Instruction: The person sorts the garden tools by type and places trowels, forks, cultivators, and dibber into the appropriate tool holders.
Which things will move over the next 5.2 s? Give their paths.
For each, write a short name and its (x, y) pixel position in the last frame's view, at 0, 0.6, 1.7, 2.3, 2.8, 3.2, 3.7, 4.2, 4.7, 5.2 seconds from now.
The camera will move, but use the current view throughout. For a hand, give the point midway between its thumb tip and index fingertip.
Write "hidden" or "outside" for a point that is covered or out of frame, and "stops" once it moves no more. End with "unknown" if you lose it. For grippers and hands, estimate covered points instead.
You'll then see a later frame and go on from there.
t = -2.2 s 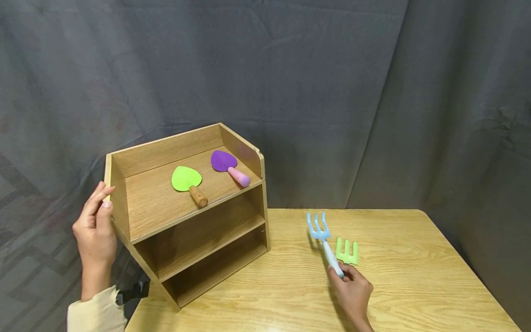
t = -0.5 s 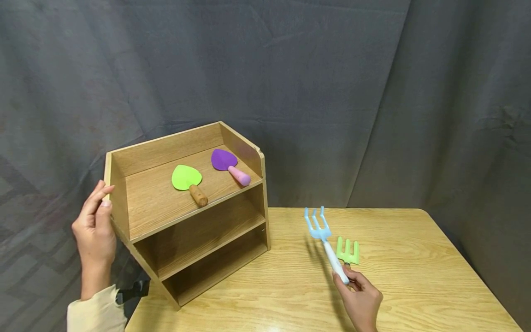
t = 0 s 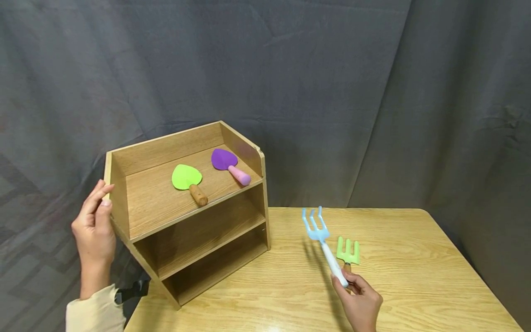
light blue hand cultivator: (325, 247) (325, 248) (319, 251) (311, 250) (297, 248) (289, 246) (281, 242) (273, 239) (267, 234) (265, 230)
right hand: (343, 279) (343, 281) (339, 288) (332, 287) (320, 285) (313, 281) (303, 278) (293, 273) (288, 267) (285, 262)

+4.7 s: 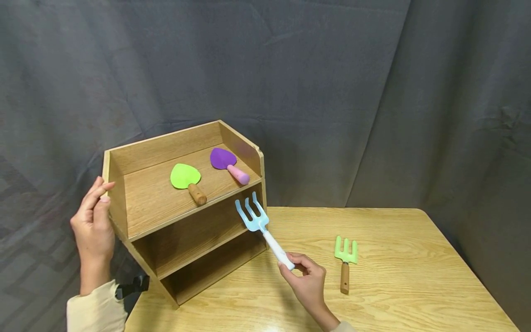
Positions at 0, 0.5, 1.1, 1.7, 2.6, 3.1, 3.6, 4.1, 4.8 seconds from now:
light blue hand cultivator: (265, 233) (263, 229) (258, 225) (253, 221) (250, 217) (246, 216) stops
right hand: (286, 266) (284, 261) (276, 255) (271, 248) (265, 240) (260, 238) (257, 234) (256, 232) (255, 230)

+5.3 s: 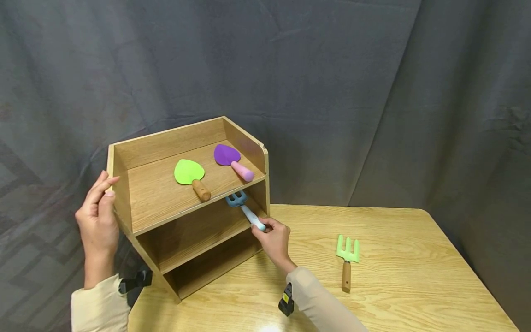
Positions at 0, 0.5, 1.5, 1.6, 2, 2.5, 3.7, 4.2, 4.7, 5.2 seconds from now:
right hand: (257, 226) (257, 223) (254, 221) (254, 221) (253, 221) (255, 219) (265, 224) (270, 229) (277, 231) (288, 235)

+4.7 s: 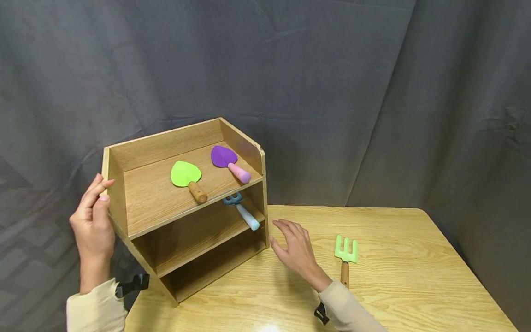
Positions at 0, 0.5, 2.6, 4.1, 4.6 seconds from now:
right hand: (275, 232) (286, 237) (337, 250) (353, 268) (352, 274)

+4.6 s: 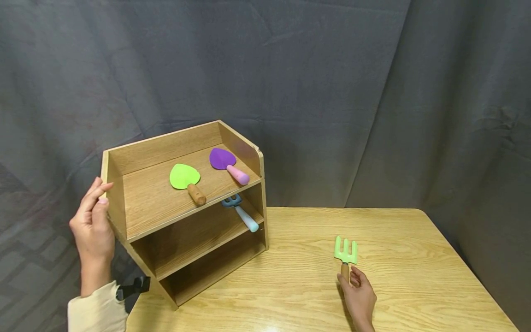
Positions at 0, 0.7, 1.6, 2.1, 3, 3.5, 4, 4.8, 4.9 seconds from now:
green garden fork with wooden handle: (345, 264) (345, 264) (344, 263) (344, 263) (347, 263) (352, 262) (352, 256) (346, 251) (345, 251)
right hand: (352, 275) (349, 280) (349, 283) (350, 284) (354, 283) (361, 282) (360, 279) (356, 275) (355, 275)

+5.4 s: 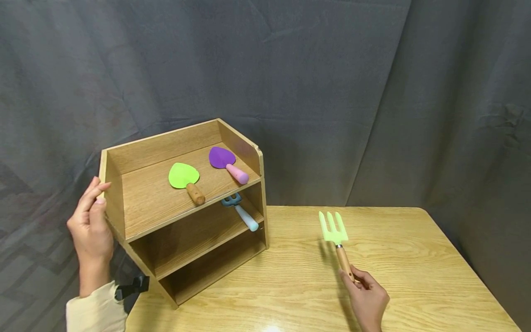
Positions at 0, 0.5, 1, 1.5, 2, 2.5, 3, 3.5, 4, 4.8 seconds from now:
green garden fork with wooden handle: (339, 247) (332, 247) (325, 248) (318, 248) (309, 249) (299, 249) (287, 253) (275, 254) (265, 252) (245, 249)
right hand: (351, 273) (345, 274) (339, 276) (333, 277) (325, 278) (315, 278) (303, 282) (292, 284) (281, 280) (262, 277)

